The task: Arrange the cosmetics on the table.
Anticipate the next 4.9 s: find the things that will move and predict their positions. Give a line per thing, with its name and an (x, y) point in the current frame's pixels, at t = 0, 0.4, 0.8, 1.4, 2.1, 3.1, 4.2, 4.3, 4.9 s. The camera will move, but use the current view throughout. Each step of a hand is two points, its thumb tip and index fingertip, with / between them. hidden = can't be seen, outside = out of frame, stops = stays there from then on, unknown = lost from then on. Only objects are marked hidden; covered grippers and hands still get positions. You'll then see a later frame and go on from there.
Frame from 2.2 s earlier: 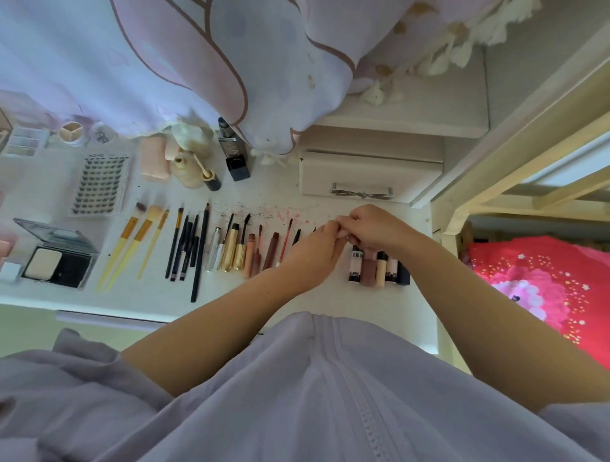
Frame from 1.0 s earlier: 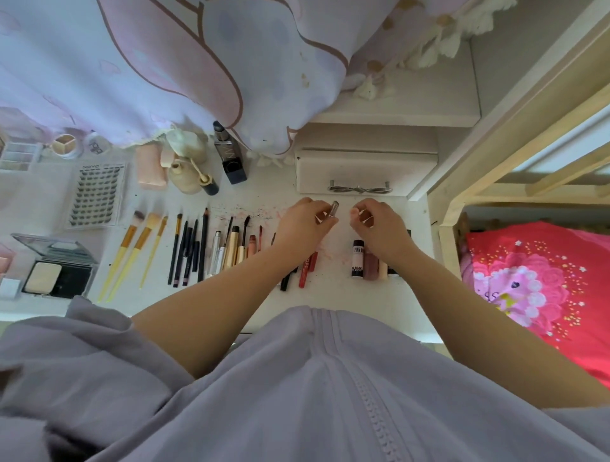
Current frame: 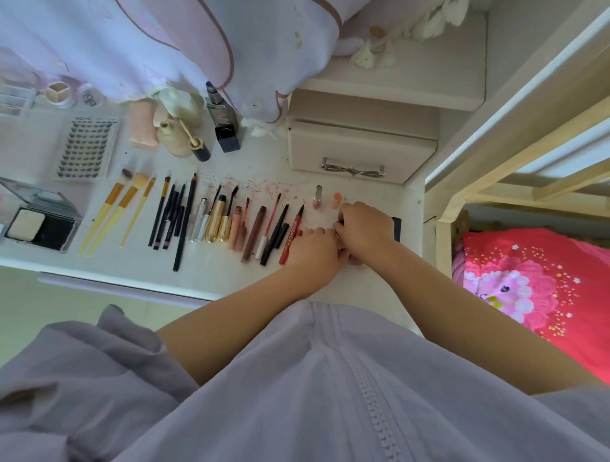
pale pink lip gloss tube with black base: (335, 247) (331, 244) (337, 243) (307, 289) (328, 274) (338, 249) (329, 240) (328, 242) (306, 226)
black lip gloss applicator cap with white label: (347, 222) (348, 218) (346, 241) (318, 301) (345, 287) (357, 256) (352, 250) (353, 252) (372, 260)
left hand: (344, 243)/(329, 239) (336, 240)/(321, 239) (346, 246)/(331, 249) (318, 298)/(302, 296) (340, 281)/(319, 277) (351, 254)/(329, 250) (341, 244)/(329, 228) (341, 245)/(324, 237) (312, 230)/(311, 222)
right hand: (338, 217)/(338, 203) (334, 209)/(343, 218) (340, 221)/(349, 249) (316, 274)/(317, 307) (345, 265)/(347, 286) (354, 240)/(356, 252) (346, 229)/(346, 246) (345, 231)/(346, 246) (366, 236)/(361, 262)

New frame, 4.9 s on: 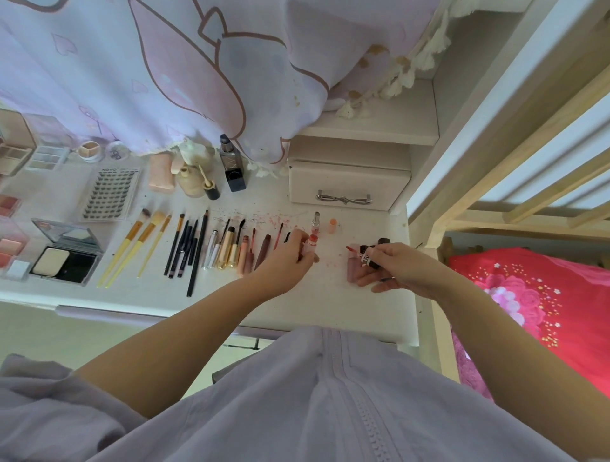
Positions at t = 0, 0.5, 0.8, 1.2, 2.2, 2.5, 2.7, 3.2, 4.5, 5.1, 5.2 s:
black lip gloss applicator cap with white label: (368, 262) (359, 250) (343, 241) (329, 249) stops
dusty pink lip tint tube: (354, 271) (354, 271) (354, 271) (352, 271) (347, 269) (346, 260) (340, 260) (337, 269) (346, 256) (342, 250) (341, 249)
pink lip tint applicator cap: (354, 251) hidden hidden hidden (353, 253) (351, 256) (350, 258) (351, 266) (361, 255) (358, 249) (359, 249)
left hand: (314, 248)/(312, 243) (315, 248)/(312, 238) (316, 246)/(312, 236) (310, 248)/(301, 237) (351, 270)/(338, 275) (345, 269)/(337, 264) (345, 263)/(338, 267) (345, 272)/(336, 275) (350, 259)/(346, 251) (349, 253)/(344, 244) (346, 251)/(343, 242)
right hand: (361, 249)/(359, 271) (352, 254)/(346, 252) (340, 245)/(343, 237) (329, 248)/(333, 239) (345, 243)/(352, 247) (342, 243)/(347, 265) (344, 240)/(344, 264) (343, 255)/(347, 279) (357, 251)/(356, 263) (354, 238)/(354, 263) (353, 241)/(352, 255)

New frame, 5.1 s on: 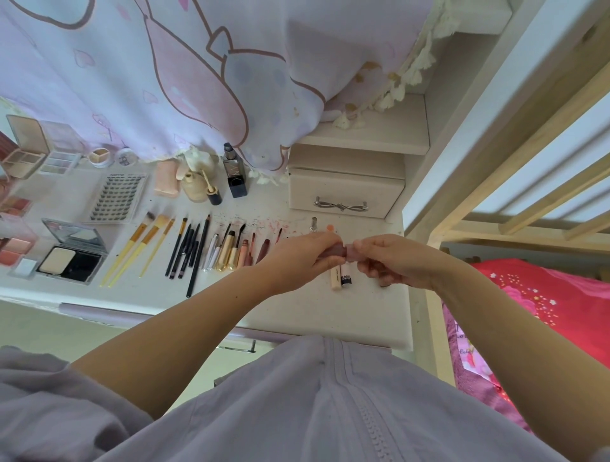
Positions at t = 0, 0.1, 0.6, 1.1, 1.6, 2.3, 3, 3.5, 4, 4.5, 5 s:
dusty pink lip tint tube: (336, 251) (336, 251) (336, 250) (333, 254) (302, 244) (302, 272) (302, 272) (302, 272) (302, 272) hidden hidden
pink lip tint applicator cap: (352, 251) (353, 251) (356, 252) (358, 253) (364, 250) (316, 272) (315, 273) (315, 273) hidden hidden hidden
cream lip gloss tube: (335, 278) (335, 278) (335, 278) (335, 278) (335, 278) (341, 278) (345, 278) (353, 273) (368, 257) stops
plain black lip gloss applicator cap: (335, 256) (335, 256) (335, 256) (335, 256) (335, 256) (335, 256) (344, 258) (364, 261) (383, 254) (381, 253) (387, 256)
left hand: (343, 255)/(339, 247) (340, 253)/(338, 245) (343, 254)/(340, 242) (341, 257)/(337, 244) (310, 248)/(308, 242) (305, 271)/(299, 262) (348, 286)/(339, 291) (350, 281)/(340, 286) (374, 257)/(360, 261) stops
right hand: (348, 241)/(348, 265) (347, 243)/(346, 257) (347, 236)/(347, 261) (348, 256)/(346, 256) (357, 252)/(357, 247) (315, 273)/(320, 265) (339, 258)/(333, 248) (352, 248)/(355, 260) (369, 242)/(377, 258) (373, 243)/(381, 264) (378, 240)/(382, 268)

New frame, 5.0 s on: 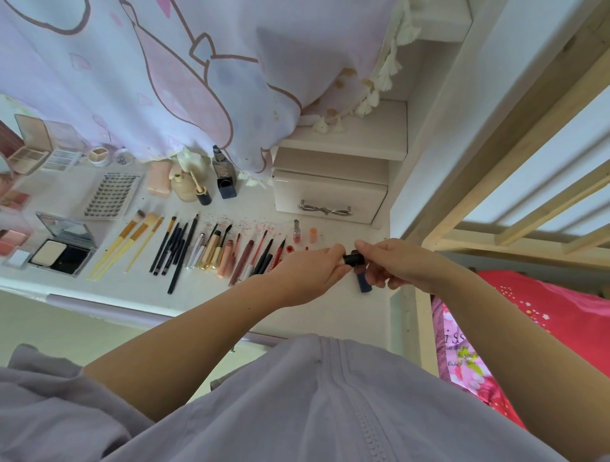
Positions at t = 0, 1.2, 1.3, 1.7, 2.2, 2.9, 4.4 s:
cream lip gloss tube: (340, 260) (346, 260) (345, 260) (343, 260) (344, 260) (330, 250) (344, 234)
plain black lip gloss applicator cap: (354, 259) (362, 260) (360, 260) (358, 260) (361, 261) (387, 259) (361, 235)
left hand: (348, 264)/(336, 263) (354, 264)/(341, 260) (354, 264)/(341, 260) (353, 264)/(339, 260) (353, 264)/(339, 259) (334, 254)/(331, 254) (322, 286)/(312, 280)
right hand: (351, 244)/(355, 271) (358, 246)/(356, 266) (359, 253)/(356, 265) (357, 256)/(354, 260) (359, 252)/(356, 266) (389, 263)/(377, 256) (321, 250)/(321, 247)

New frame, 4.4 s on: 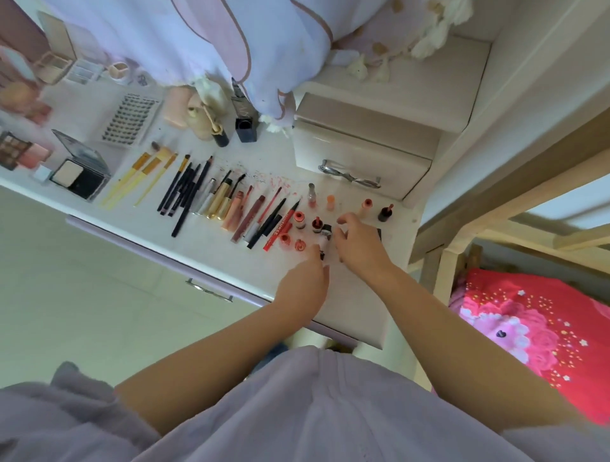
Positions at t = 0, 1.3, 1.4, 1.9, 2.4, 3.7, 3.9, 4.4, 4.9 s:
pale pink lip gloss tube with black base: (322, 247) (354, 253) (354, 253) (354, 253) (352, 271) (340, 239) stops
black lip gloss applicator cap with white label: (326, 231) (372, 253) (374, 254) (373, 256) (376, 274) (353, 233) stops
navy lipstick tube: (373, 266) (373, 266) (373, 266) (373, 266) (373, 266) (372, 260) (368, 277) (355, 295) (333, 269)
navy lipstick cap: (378, 233) (378, 233) (378, 233) (378, 233) (378, 233) (378, 237) (379, 258) (366, 300) (375, 261)
left hand: (326, 263)/(318, 253) (354, 256)/(348, 261) (353, 257)/(345, 261) (352, 256)/(344, 255) (350, 271)/(352, 267) (352, 269)/(342, 273) (374, 281)/(356, 274) (360, 297)/(354, 288) (340, 273)/(339, 257)
right hand: (334, 223)/(336, 218) (371, 245)/(370, 255) (372, 236)/(371, 265) (371, 245)/(365, 247) (370, 270)/(367, 277) (370, 234)/(379, 231) (368, 255)/(379, 253) (361, 291)/(357, 307) (368, 264)/(368, 253)

